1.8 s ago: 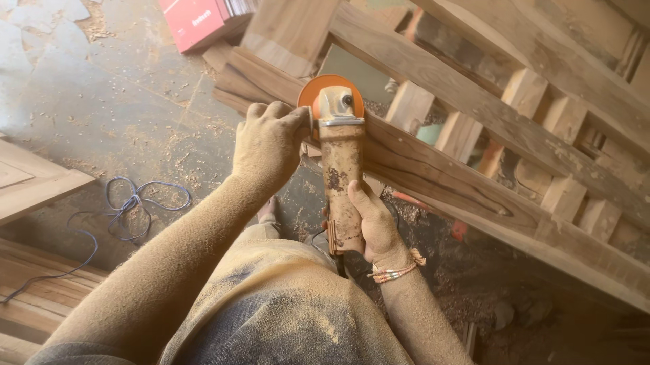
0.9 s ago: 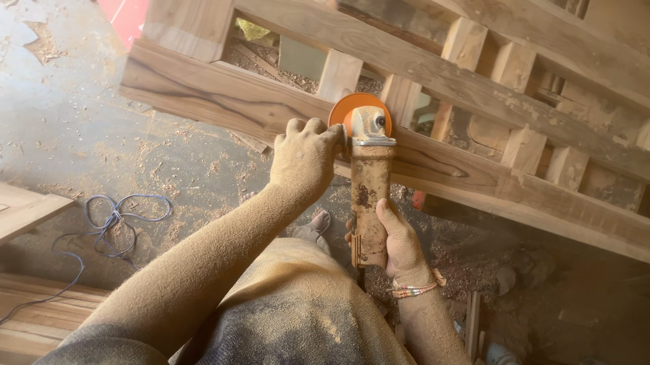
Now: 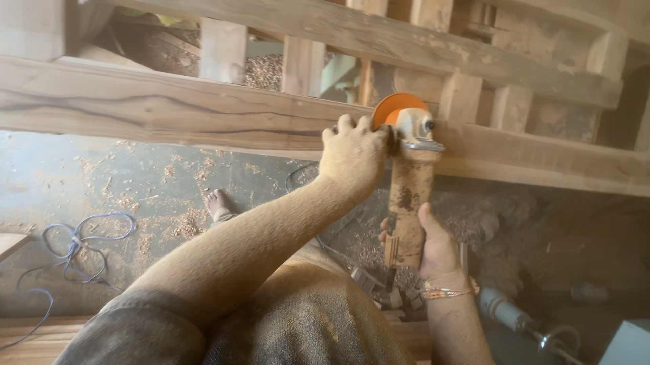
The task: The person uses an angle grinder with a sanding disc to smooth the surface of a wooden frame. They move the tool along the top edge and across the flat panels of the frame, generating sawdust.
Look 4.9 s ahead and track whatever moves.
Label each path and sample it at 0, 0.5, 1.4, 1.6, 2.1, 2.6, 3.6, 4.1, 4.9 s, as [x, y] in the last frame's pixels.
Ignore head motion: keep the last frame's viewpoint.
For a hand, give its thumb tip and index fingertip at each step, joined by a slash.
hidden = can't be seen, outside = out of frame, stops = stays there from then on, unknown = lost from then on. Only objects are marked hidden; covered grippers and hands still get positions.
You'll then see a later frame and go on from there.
angle grinder with orange sanding disc: [412, 180] [482, 188] [279, 181] [157, 169] outside [152, 191] [414, 204] [175, 161] [42, 4]
left hand: [376, 155]/[373, 138] [460, 164]/[457, 146] [225, 161]/[230, 134] [87, 151]/[95, 145] outside [90, 171]/[101, 167] [382, 178]/[381, 161] [108, 140]/[117, 135] outside
right hand: [426, 203]/[395, 207] [495, 208]/[460, 204] [303, 198]/[280, 208] [181, 183]/[169, 194] [13, 177]/[26, 192] [173, 211]/[163, 220] [436, 219]/[402, 222] [205, 172]/[190, 184] [79, 19]/[96, 52]

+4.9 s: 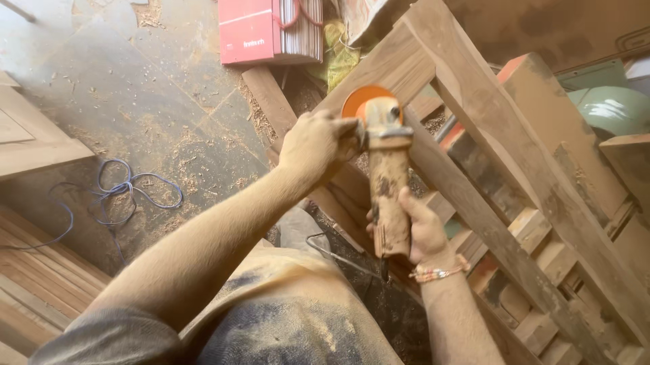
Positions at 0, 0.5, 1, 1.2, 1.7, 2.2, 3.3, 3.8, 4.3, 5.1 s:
angle grinder with orange sanding disc: [389, 170] [445, 105] [352, 160] [373, 144] [448, 78] [392, 132] [492, 147] [551, 229] [531, 173] [454, 43]
left hand: [355, 142]/[356, 131] [415, 69]/[412, 68] [306, 146]/[302, 126] [330, 124]/[329, 111] [415, 39]/[418, 28] [355, 104]/[355, 93] [476, 101]/[477, 106] [542, 201]/[552, 183] [523, 145]/[526, 127] outside/[436, 0]
right hand: [401, 190]/[377, 193] [464, 119]/[430, 136] [372, 177]/[355, 179] [390, 162]/[369, 170] [466, 82]/[432, 101] [409, 156]/[384, 167] [497, 167]/[467, 162] [552, 251]/[521, 238] [532, 193]/[500, 185] [466, 55]/[437, 64]

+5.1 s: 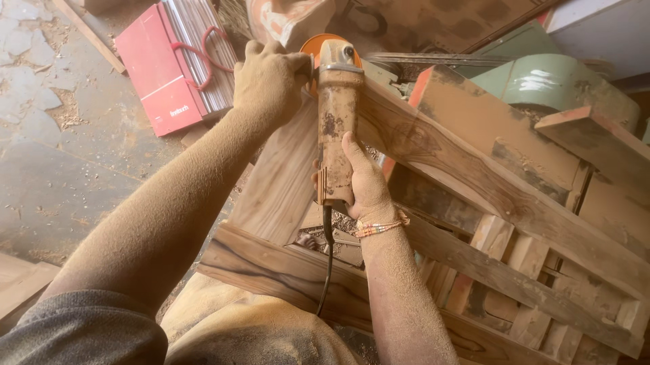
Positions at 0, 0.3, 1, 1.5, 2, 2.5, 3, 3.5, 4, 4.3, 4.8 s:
angle grinder with orange sanding disc: [338, 117] [391, 143] [544, 239] [565, 252] [415, 175] [442, 197] [552, 267] [517, 225] [357, 141] [340, 123] [437, 164]
left hand: [305, 71]/[307, 75] [359, 102]/[364, 100] [528, 213]/[531, 197] [552, 228]/[549, 214] [384, 139]/[387, 140] [417, 157]/[417, 160] [541, 245]/[541, 234] [502, 201]/[501, 185] [321, 106]/[324, 108] [306, 87]/[309, 82] [414, 128]/[415, 126]
right hand: [350, 134]/[330, 140] [404, 162]/[378, 165] [555, 259]/[519, 252] [579, 273]/[541, 262] [428, 199]/[401, 195] [455, 222]/[426, 216] [559, 291]/[525, 280] [524, 246]/[491, 240] [371, 163]/[349, 161] [355, 143]/[332, 149] [451, 187]/[421, 189]

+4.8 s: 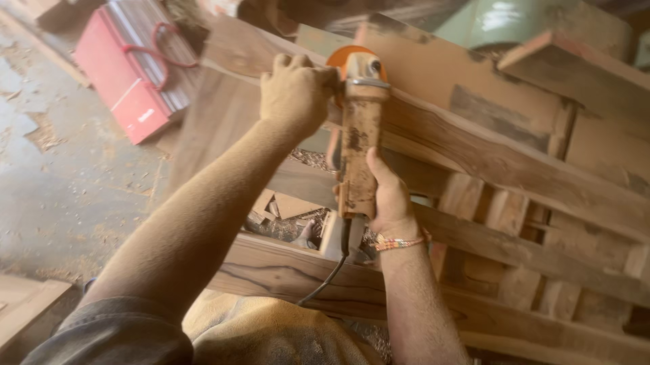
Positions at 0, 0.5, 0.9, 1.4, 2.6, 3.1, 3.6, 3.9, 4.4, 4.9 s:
angle grinder with orange sanding disc: [362, 127] [508, 190] [529, 199] [332, 133] [369, 262] [498, 300] [466, 285] [353, 249] [348, 246] [499, 287]
left hand: [330, 90]/[334, 88] [497, 162]/[497, 151] [509, 169]/[508, 154] [293, 101]/[295, 96] [340, 230]/[336, 224] [467, 258]/[476, 241] [437, 254]/[440, 236] [317, 225]/[318, 225] [317, 216]/[313, 220] [479, 255]/[478, 246]
right hand: [374, 150]/[348, 157] [520, 213]/[485, 209] [543, 220]/[506, 215] [348, 154]/[324, 158] [385, 285]/[361, 284] [506, 320]/[475, 314] [475, 306]/[444, 302] [366, 274]/[346, 267] [360, 272]/[339, 266] [511, 309]/[477, 304]

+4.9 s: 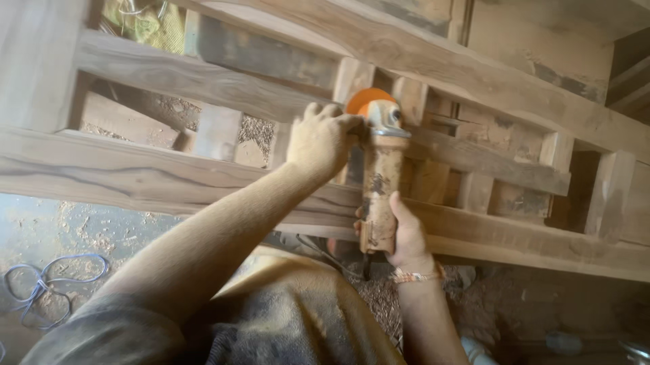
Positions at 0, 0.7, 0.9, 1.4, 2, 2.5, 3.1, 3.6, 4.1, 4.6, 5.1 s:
angle grinder with orange sanding disc: [383, 170] [460, 197] [404, 178] [402, 89] [376, 137] [380, 153] [444, 90] [435, 134] [425, 180] [424, 186] [286, 130]
left hand: [354, 135]/[357, 129] [439, 161]/[445, 149] [377, 153]/[378, 150] [368, 56]/[369, 64] [339, 108]/[341, 108] [352, 126]/[353, 110] [419, 59]/[419, 64] [411, 101]/[406, 104] [401, 153]/[397, 150] [398, 156]/[403, 143] [242, 107]/[242, 105]
right hand: [397, 191]/[368, 197] [470, 216]/[442, 216] [416, 200]/[389, 202] [418, 107]/[388, 120] [397, 161]/[370, 175] [400, 179]/[373, 181] [461, 109]/[428, 119] [449, 155]/[420, 164] [440, 206]/[409, 211] [434, 212]/[404, 214] [306, 151]/[288, 160]

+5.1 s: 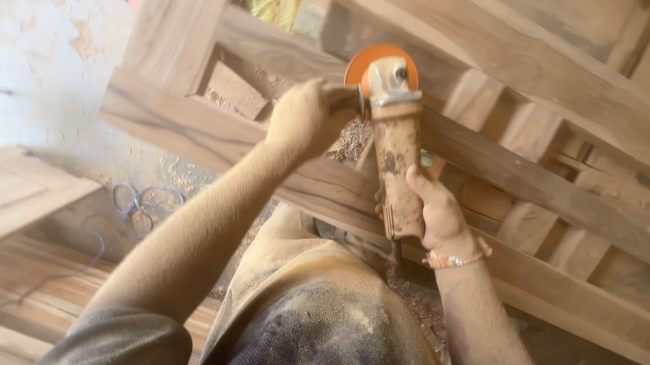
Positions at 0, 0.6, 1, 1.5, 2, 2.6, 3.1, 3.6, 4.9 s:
angle grinder with orange sanding disc: [396, 141] [331, 212] [343, 195] [345, 170] [386, 254] [444, 160] [392, 265] [468, 313] [371, 304]
left hand: [358, 108]/[357, 104] [282, 198]/[278, 182] [295, 176]/[295, 174] [296, 153]/[297, 152] [339, 242]/[337, 219] [407, 124]/[405, 128] [351, 252]/[346, 232] [432, 281]/[447, 259] [341, 266]/[349, 265]
right hand: [412, 169]/[387, 170] [353, 232]/[339, 228] [366, 218]/[350, 225] [373, 191]/[355, 203] [408, 280]/[385, 273] [468, 181]/[431, 184] [415, 289]/[391, 281] [475, 336]/[443, 322] [374, 336]/[354, 319]

